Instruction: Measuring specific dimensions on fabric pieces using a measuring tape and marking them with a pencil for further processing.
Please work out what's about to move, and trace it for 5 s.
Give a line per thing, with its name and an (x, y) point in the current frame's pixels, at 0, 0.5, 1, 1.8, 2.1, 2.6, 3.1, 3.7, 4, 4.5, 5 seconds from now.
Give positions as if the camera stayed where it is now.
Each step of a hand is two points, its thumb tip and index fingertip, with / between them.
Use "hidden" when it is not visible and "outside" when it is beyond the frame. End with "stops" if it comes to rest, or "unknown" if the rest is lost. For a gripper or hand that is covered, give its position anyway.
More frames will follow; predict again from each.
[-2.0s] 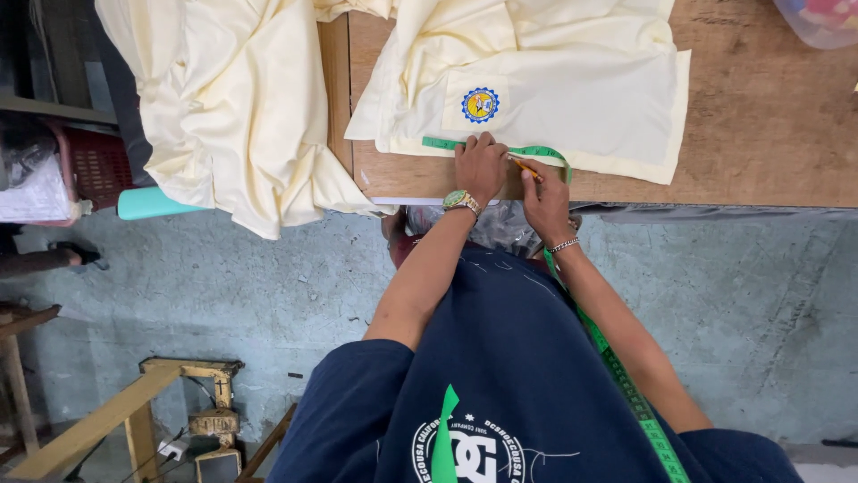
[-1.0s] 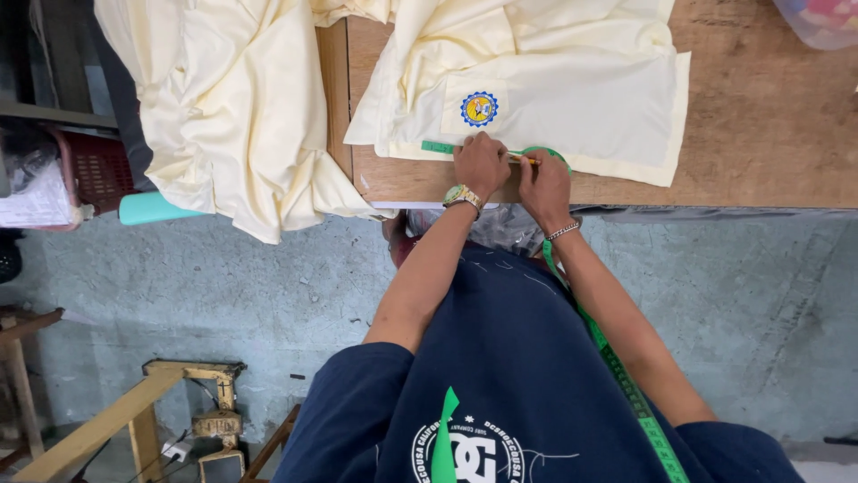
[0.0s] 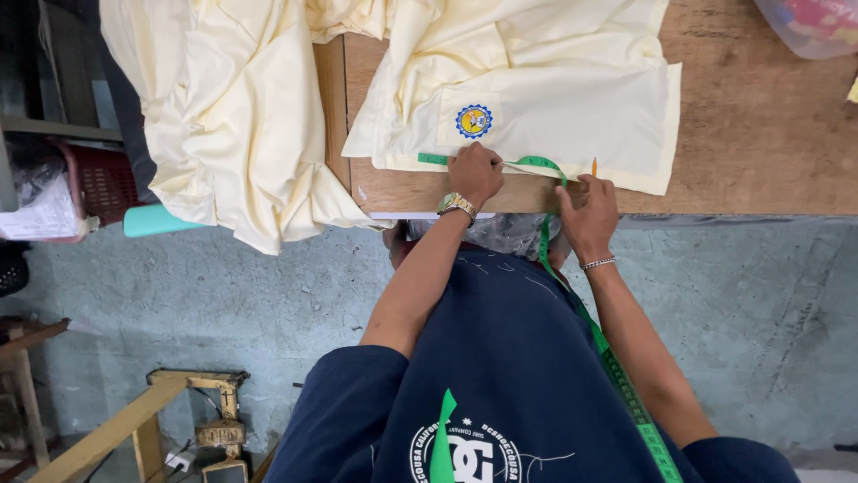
green measuring tape: (559, 174) (580, 176) (580, 171) (582, 172) (573, 171) (558, 172) (566, 175) (566, 171) (562, 170) (591, 172) (587, 173)
orange pencil: (594, 169) (611, 163) (618, 154) (622, 154) (617, 154) (574, 163) (581, 168) (580, 159) (581, 154) (574, 181) (577, 191)
left hand: (498, 163)/(499, 164) (496, 178)/(499, 174) (507, 202)/(505, 186) (509, 210)/(512, 189) (521, 189)/(523, 183) (528, 168)/(543, 155) (547, 188)/(549, 184) (541, 178)/(549, 171) (548, 176)/(548, 174) stops
right hand: (561, 186)/(579, 176) (593, 173)/(601, 180) (594, 168)/(604, 174) (596, 168)/(606, 174) (591, 169)/(604, 171) (553, 189)/(558, 173) (564, 192)/(565, 176) (562, 181)/(568, 175) (566, 172)/(572, 173) (587, 182)/(577, 176) (575, 193)/(571, 180)

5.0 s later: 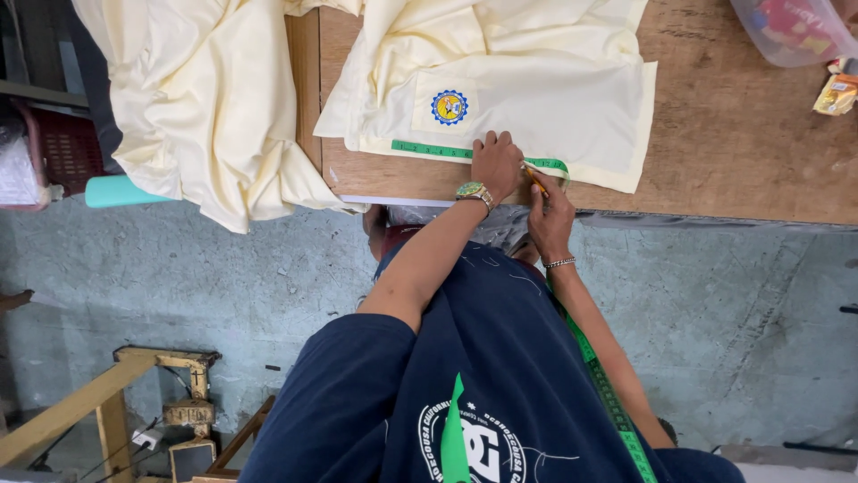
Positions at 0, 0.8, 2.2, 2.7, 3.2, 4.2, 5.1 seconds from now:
green measuring tape: (554, 165) (557, 160) (584, 177) (595, 175) (599, 178) (603, 186) (603, 178)
orange pencil: (538, 181) (541, 165) (622, 178) (632, 165) (642, 166) (586, 213) (591, 190)
left hand: (520, 163)/(514, 164) (521, 157)/(511, 158) (515, 184)/(515, 165) (528, 210)/(518, 189) (533, 207)/(529, 186) (558, 174)/(556, 174) (564, 170)/(555, 171)
right hand: (535, 183)/(532, 170) (543, 162)/(539, 162) (610, 187)/(609, 190) (619, 174)/(621, 182) (618, 172)/(624, 178) (581, 211)/(580, 199) (590, 191)/(585, 179)

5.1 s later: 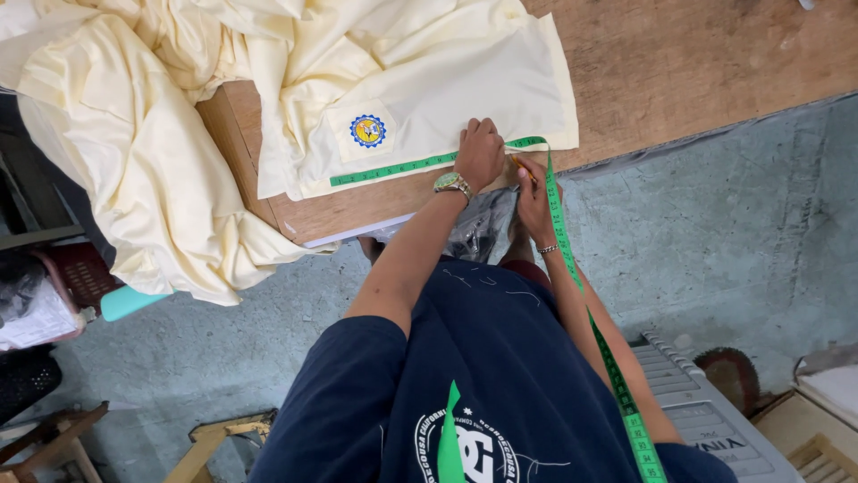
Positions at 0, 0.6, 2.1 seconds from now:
green measuring tape: (543, 144) (537, 139) (507, 141)
cream shirt with round blue logo: (413, 72) (413, 72) (397, 13)
left hand: (503, 149)/(495, 152) (499, 146)/(494, 150) (281, 90)/(284, 97)
right hand: (520, 166)/(513, 156) (516, 164)/(508, 152) (505, 152)/(522, 163)

